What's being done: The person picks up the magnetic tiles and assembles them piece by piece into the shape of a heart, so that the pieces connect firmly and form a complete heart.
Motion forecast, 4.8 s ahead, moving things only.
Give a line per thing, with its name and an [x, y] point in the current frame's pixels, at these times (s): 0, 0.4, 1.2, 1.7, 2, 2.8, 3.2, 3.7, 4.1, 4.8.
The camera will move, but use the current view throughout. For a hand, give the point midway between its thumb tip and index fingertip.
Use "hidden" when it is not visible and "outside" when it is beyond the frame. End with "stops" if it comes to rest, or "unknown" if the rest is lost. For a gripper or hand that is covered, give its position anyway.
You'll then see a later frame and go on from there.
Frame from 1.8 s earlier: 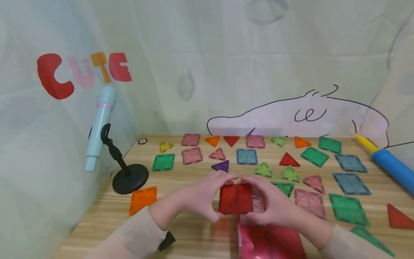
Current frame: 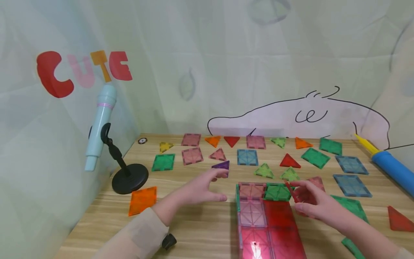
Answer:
red square magnetic tile: [293, 194] [303, 204] [299, 207] [293, 207] [282, 206] [261, 203] [262, 209] stops
orange square magnetic tile: [143, 201] [143, 201] [143, 201] [143, 201] [143, 201] [143, 201] [143, 201] [146, 200] [156, 203] [171, 182]
box-shaped magnetic tile assembly: [268, 227] [268, 227] [269, 227] [263, 227] [250, 225] [233, 222] stops
left hand: [221, 182] [225, 186] [232, 194] [228, 194] [217, 191] [191, 189] [159, 194] [148, 198] [156, 195] [174, 177]
right hand: [282, 191] [294, 198] [288, 199] [285, 199] [273, 198] [255, 194] [263, 192] [266, 189] [268, 189] [266, 180]

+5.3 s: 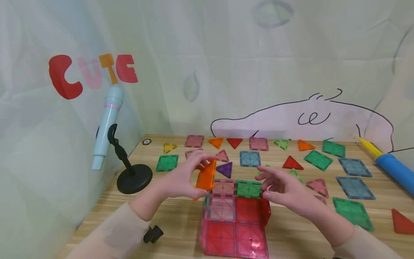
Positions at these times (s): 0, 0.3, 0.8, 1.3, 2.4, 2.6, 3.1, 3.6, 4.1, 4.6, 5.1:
orange square magnetic tile: [206, 177] [222, 180] [235, 182] [243, 186] [280, 215] [279, 223] [273, 227] [272, 232] [273, 233] [273, 228] [271, 226]
left hand: [205, 173] [219, 176] [230, 178] [236, 180] [205, 175] [205, 177] [205, 185] [205, 188] [204, 188] [205, 186] [246, 189]
right hand: [250, 178] [236, 179] [232, 180] [236, 184] [271, 207] [269, 212] [265, 217] [263, 222] [261, 223] [261, 220] [260, 217]

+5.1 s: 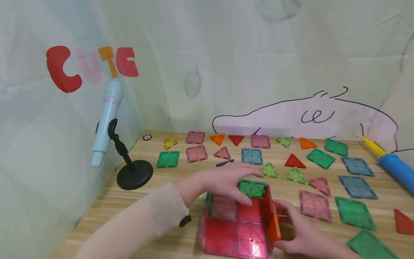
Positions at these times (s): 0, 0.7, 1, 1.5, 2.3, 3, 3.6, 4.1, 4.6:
orange square magnetic tile: [274, 226] [276, 236] [273, 236] stops
pink square magnetic tile: [197, 153] [197, 153] [197, 153] [197, 153] [197, 153] [196, 161] [195, 166] [195, 166] [216, 161]
left hand: [249, 187] [255, 202] [250, 194] [230, 184] [191, 164] [189, 164] [185, 163] [183, 162] [200, 157]
right hand: [262, 216] [265, 227] [263, 226] [266, 223] [275, 197] [279, 196] [279, 195] [282, 190] [272, 172]

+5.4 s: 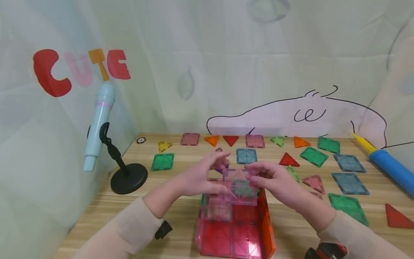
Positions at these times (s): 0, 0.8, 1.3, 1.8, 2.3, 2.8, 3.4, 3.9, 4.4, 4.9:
pink square magnetic tile: [240, 186] [227, 206] [223, 219] [220, 235] [216, 246] [226, 253] [214, 251] stops
green square magnetic tile: [162, 162] [162, 162] [162, 162] [162, 162] [162, 162] [162, 162] [163, 162] [169, 167] [173, 172] [177, 173]
left hand: [221, 171] [206, 193] [201, 206] [197, 223] [193, 197] [165, 161] [164, 160] [163, 170] [163, 170] [168, 172]
right hand: [239, 172] [234, 194] [230, 207] [227, 226] [225, 238] [227, 245] [221, 246] [224, 239] [234, 216] [244, 196]

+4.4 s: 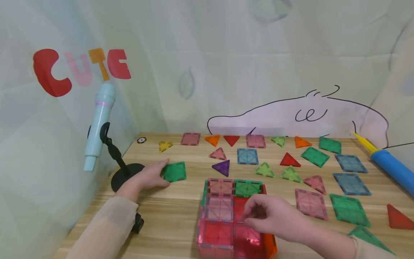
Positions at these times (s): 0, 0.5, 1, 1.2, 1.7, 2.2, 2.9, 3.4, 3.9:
green square magnetic tile: [174, 172] [177, 173] [203, 166] [216, 174] [233, 187] [244, 203] [250, 233] [252, 248] [252, 252]
left hand: [163, 170] [168, 172] [192, 165] [203, 173] [220, 182] [223, 187] [227, 217] [228, 231] [222, 219]
right hand: [235, 216] [245, 196] [236, 178] [230, 172] [237, 173] [248, 185] [256, 215] [259, 239] [257, 238]

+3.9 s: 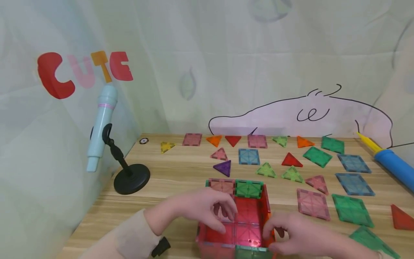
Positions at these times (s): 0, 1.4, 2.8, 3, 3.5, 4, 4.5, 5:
pink square magnetic tile: [313, 204] [313, 204] [298, 206] [294, 198] [278, 182] [260, 185] [249, 197] [249, 198]
left hand: [222, 219] [201, 186] stops
right hand: [257, 238] [277, 182] [294, 207] [290, 197] [275, 179] [257, 183] [246, 196] [272, 184]

